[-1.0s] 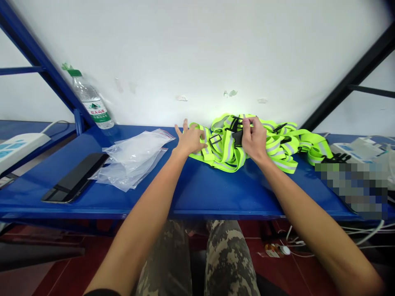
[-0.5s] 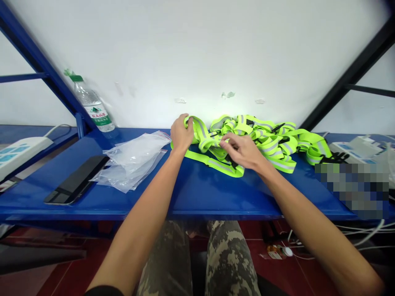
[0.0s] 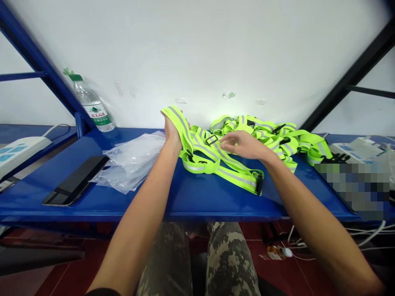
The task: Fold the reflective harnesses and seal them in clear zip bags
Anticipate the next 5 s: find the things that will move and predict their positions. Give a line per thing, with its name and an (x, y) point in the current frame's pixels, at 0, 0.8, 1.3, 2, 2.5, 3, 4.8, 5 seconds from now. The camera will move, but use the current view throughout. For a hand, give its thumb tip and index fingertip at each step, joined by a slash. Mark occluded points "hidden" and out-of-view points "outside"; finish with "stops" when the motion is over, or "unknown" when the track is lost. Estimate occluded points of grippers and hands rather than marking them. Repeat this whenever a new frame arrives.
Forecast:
neon yellow reflective harness: (211, 156) (229, 137) (221, 157) (229, 145) (229, 145) (223, 150) (218, 146) (217, 147)
left hand: (164, 108)/(182, 111) (166, 119)/(173, 128) (174, 115)/(184, 126) (184, 115)/(186, 127) (191, 119)/(189, 128) (222, 126)/(219, 123) (183, 121)/(178, 117) (184, 123)/(179, 121)
right hand: (220, 147)/(218, 146) (271, 85)/(274, 78) (209, 125)/(212, 124) (244, 105)/(244, 114) (270, 97)/(251, 118) unknown

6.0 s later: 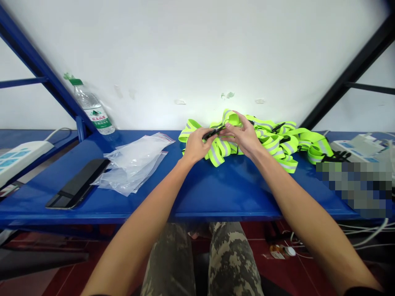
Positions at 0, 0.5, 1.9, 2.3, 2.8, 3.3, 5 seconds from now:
left hand: (218, 136)/(216, 134) (215, 133)/(212, 133) (208, 129)/(212, 131) (210, 130)/(213, 130) (210, 129)/(213, 130) (220, 153)/(220, 128) (165, 108)/(166, 112)
right hand: (227, 124)/(232, 112) (216, 139)/(215, 126) (224, 133)/(222, 133) (222, 132)/(219, 134) (222, 129)/(218, 134) (227, 121)/(226, 126) (270, 115)/(269, 115)

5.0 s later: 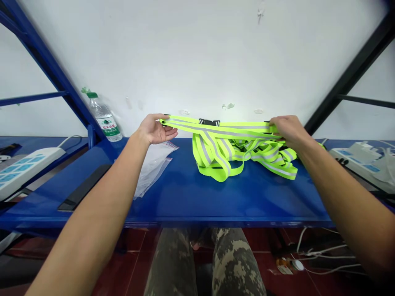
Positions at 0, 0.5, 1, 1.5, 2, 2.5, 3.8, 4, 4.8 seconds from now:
neon yellow reflective harness: (217, 146) (219, 150) (218, 148) (213, 159) (212, 161) (215, 159) (218, 161) (218, 164) (214, 128)
left hand: (172, 118)/(172, 122) (183, 131)/(182, 127) (177, 122)/(178, 116) (193, 137)/(190, 137) (180, 122)/(177, 131) (189, 146)/(192, 131) (203, 157)/(192, 151) (195, 165)/(188, 153) (189, 111)/(183, 110)

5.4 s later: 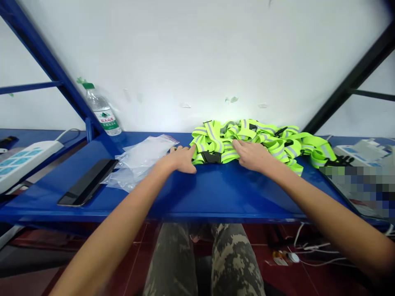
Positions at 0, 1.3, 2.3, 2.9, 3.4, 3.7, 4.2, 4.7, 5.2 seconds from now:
neon yellow reflective harness: (215, 146) (226, 156) (225, 153) (226, 154) (225, 151) (225, 151) stops
left hand: (195, 171)/(196, 148) (186, 174)/(186, 168) (207, 149)/(209, 152) (216, 157)/(214, 156) (220, 161)/(218, 162) (223, 162)/(218, 163) (229, 165)/(224, 162) stops
right hand: (243, 154)/(234, 147) (209, 175)/(201, 169) (208, 174)/(204, 174) (219, 172)/(215, 168) (246, 175)/(237, 161) (247, 169)/(250, 150) (236, 154)/(233, 154) (241, 149)/(249, 140) (258, 157)/(254, 176)

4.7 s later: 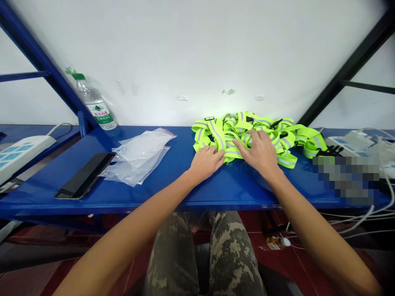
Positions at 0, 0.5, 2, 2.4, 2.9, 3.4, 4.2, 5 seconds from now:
left hand: (225, 158)/(222, 154) (224, 157)/(220, 154) (213, 149)/(208, 147) (200, 153)/(202, 148) (205, 152)/(208, 148) (214, 156)/(207, 156) (207, 156)/(203, 151) (209, 149)/(204, 156)
right hand: (238, 141)/(246, 132) (254, 147)/(250, 166) (223, 153)/(213, 147) (225, 157)/(218, 144) (210, 166)/(209, 155) (212, 165)/(203, 158) (213, 162)/(210, 148) (211, 155)/(211, 156)

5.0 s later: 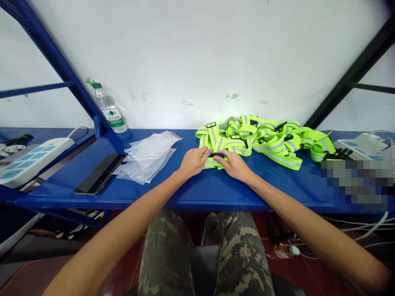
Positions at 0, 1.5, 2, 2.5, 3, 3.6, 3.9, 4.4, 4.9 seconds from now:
neon yellow reflective harness: (217, 146) (214, 144) (212, 149) (211, 151) (212, 149) (208, 158) (207, 156) (207, 152) (204, 148)
left hand: (213, 151)/(209, 158) (215, 154)/(209, 157) (208, 142)/(204, 152) (204, 148)/(204, 142) (209, 147)/(207, 145) (203, 145)/(202, 141) (204, 143)/(200, 139) (198, 137)/(197, 140) (194, 132)/(195, 140)
right hand: (215, 156)/(215, 157) (214, 159)/(214, 157) (211, 149)/(212, 151) (207, 162)/(210, 156) (214, 156)/(210, 151) (210, 155)/(205, 152) (210, 167)/(205, 154) (207, 151)/(207, 152) (203, 137)/(200, 137)

